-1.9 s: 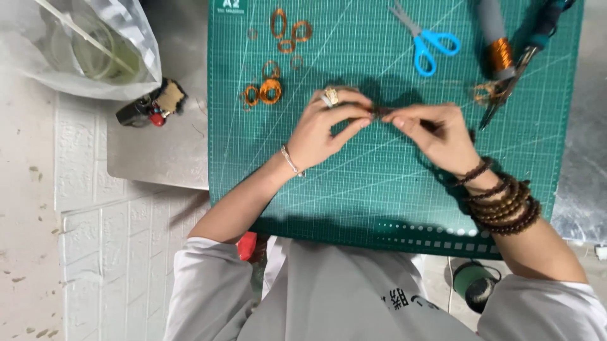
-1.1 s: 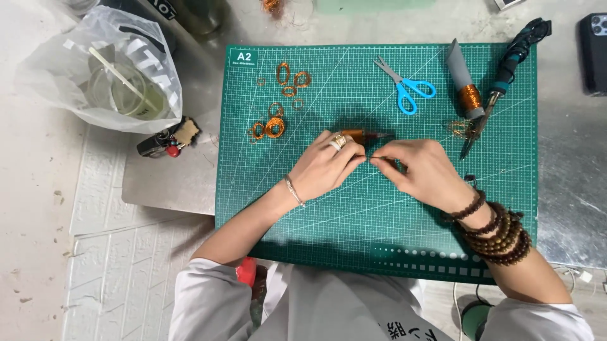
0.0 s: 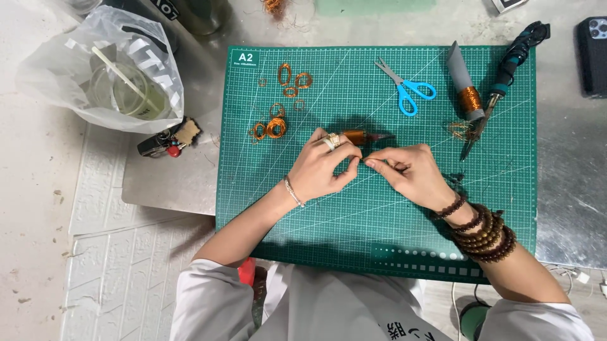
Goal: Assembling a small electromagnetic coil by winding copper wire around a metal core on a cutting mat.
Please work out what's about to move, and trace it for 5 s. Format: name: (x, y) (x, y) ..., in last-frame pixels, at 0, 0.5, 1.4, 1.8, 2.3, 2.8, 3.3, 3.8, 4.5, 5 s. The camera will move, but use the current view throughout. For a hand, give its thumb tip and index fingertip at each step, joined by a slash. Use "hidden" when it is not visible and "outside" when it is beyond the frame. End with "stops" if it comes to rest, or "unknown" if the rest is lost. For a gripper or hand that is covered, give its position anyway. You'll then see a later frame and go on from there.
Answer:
metal core wound with copper wire: (354, 137) (354, 137) (354, 137) (354, 140) (355, 146) stops
left hand: (357, 158)/(359, 159) (347, 152)/(351, 151) (341, 141)/(343, 136) (348, 147)/(351, 133) (350, 152)/(354, 145) (350, 152)/(351, 152) stops
right hand: (373, 163)/(365, 161) (381, 157)/(373, 157) (394, 139)/(390, 141) (417, 119)/(414, 123) (436, 109)/(431, 114) (406, 126)/(403, 127) (384, 139)/(377, 139) (386, 147)/(378, 148) (383, 151)/(376, 152) (381, 153)/(376, 153)

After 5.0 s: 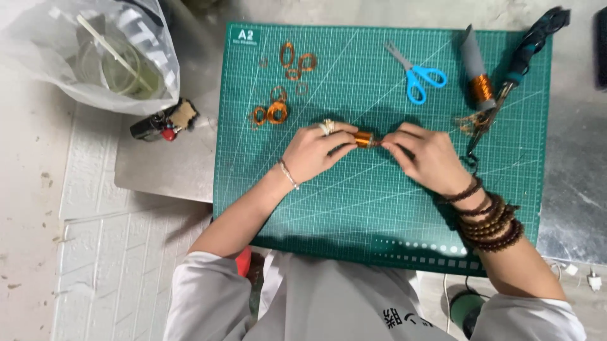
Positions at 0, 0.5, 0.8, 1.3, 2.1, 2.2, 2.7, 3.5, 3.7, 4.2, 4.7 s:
left hand: (353, 145)/(352, 144) (352, 145)/(352, 144) (353, 143)/(353, 140) (348, 138)/(351, 136) (343, 137)/(345, 136) (342, 137)/(345, 135) (335, 133)/(337, 130) (315, 111)/(319, 108) (318, 116)/(315, 113) (296, 99)/(290, 101) (302, 37)/(305, 46)
right hand: (387, 142)/(381, 143) (378, 145)/(379, 138) (381, 142)/(377, 141) (381, 142)/(380, 141) (379, 140)/(378, 140) (384, 140)/(382, 138) (394, 142)/(389, 131) (392, 136)/(386, 116) (388, 139)/(384, 119) (381, 142)/(379, 138) (371, 157)/(374, 146)

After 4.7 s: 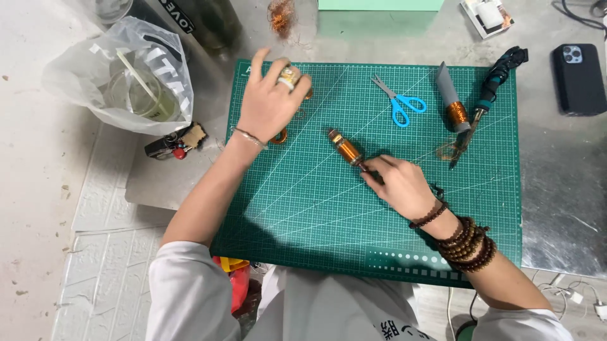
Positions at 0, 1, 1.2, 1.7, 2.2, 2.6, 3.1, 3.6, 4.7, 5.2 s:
metal core wound with copper wire: (348, 151) (356, 148) (354, 146) (351, 142) (353, 139) (353, 140) (353, 141) (355, 140) (355, 149) (358, 148)
loose tangle of thin copper wire: (448, 151) (448, 151) (448, 151) (392, 213) (379, 223) (379, 223) (379, 223) (379, 223) (379, 217) (370, 219)
left hand: (301, 72)/(304, 79) (368, 150)/(353, 122) (363, 152)/(359, 132) (351, 147)/(359, 135) (351, 145)/(358, 131) (354, 147)/(358, 127) (355, 148)/(357, 130) (354, 147)/(359, 127) (359, 156)/(358, 137) (358, 158)/(359, 138)
right hand: (363, 175)/(366, 165) (368, 129)/(363, 111) (366, 124)/(360, 115) (382, 152)/(380, 164) (385, 142)/(380, 135) (373, 155)/(388, 166) (376, 145)/(366, 149) (389, 144)/(389, 150) (367, 156)/(377, 161) (377, 150)/(388, 162)

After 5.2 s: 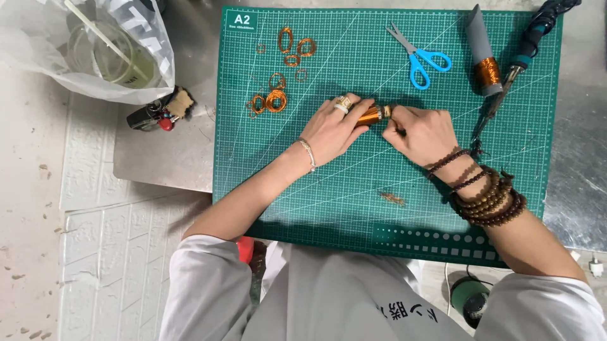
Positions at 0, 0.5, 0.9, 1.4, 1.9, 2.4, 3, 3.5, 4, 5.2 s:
left hand: (369, 126)/(370, 103) (367, 127)/(369, 105) (367, 129)/(370, 104) (356, 127)/(378, 104) (357, 127)/(377, 106) (353, 124)/(375, 103) (356, 122)/(376, 103) (357, 122)/(377, 102) stops

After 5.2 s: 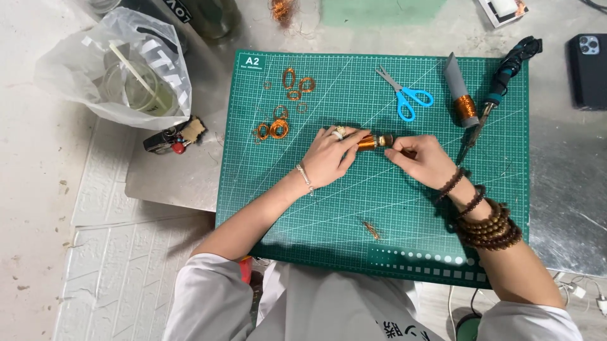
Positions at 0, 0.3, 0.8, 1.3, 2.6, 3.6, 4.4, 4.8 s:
metal core wound with copper wire: (366, 143) (365, 143) (367, 140) (366, 143) (350, 134) (353, 134) (345, 129) (322, 110)
loose tangle of thin copper wire: (372, 230) (372, 230) (372, 230) (372, 230) (372, 230) (371, 239) (368, 232) (350, 217)
left hand: (354, 147)/(367, 133) (356, 146)/(368, 133) (364, 148)/(367, 133) (365, 153)/(366, 133) (354, 144)/(346, 125) (358, 143)/(354, 120) (359, 132)/(352, 109) (332, 113)/(327, 94)
right hand: (389, 153)/(398, 166) (391, 148)/(405, 163) (389, 143)/(405, 157) (405, 127)/(407, 135) (532, 137)/(536, 161) (368, 135)/(367, 134) (384, 134)/(380, 139) (413, 124)/(408, 126)

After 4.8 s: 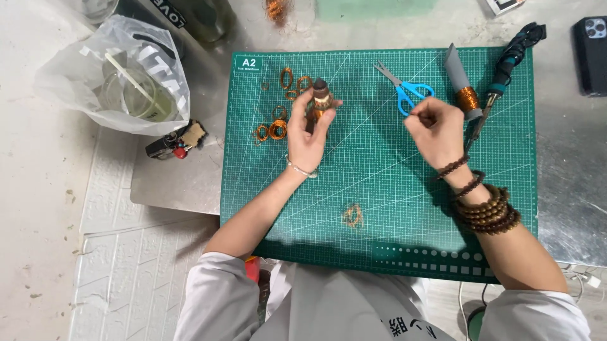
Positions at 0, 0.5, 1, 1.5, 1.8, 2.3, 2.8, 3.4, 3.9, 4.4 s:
metal core wound with copper wire: (321, 109) (296, 95) (334, 109) (344, 116) (349, 122) (363, 139) stops
loose tangle of thin copper wire: (353, 216) (352, 198) (355, 203) (359, 219) (361, 222) (367, 235) (373, 234) stops
left hand: (331, 111)/(325, 93) (303, 96)/(291, 79) (338, 110)/(326, 96) (353, 121)/(336, 102) (361, 128)/(342, 103) (355, 147)/(347, 130) (353, 147)/(347, 133) (349, 148)/(348, 138) stops
right hand: (415, 119)/(409, 121) (441, 109)/(440, 113) (382, 135)/(378, 118) (369, 136)/(366, 121) (395, 124)/(382, 127) (443, 95)/(430, 99) (443, 94)/(430, 96) (428, 100)/(417, 105) (428, 95)/(419, 105) (402, 137)/(398, 135)

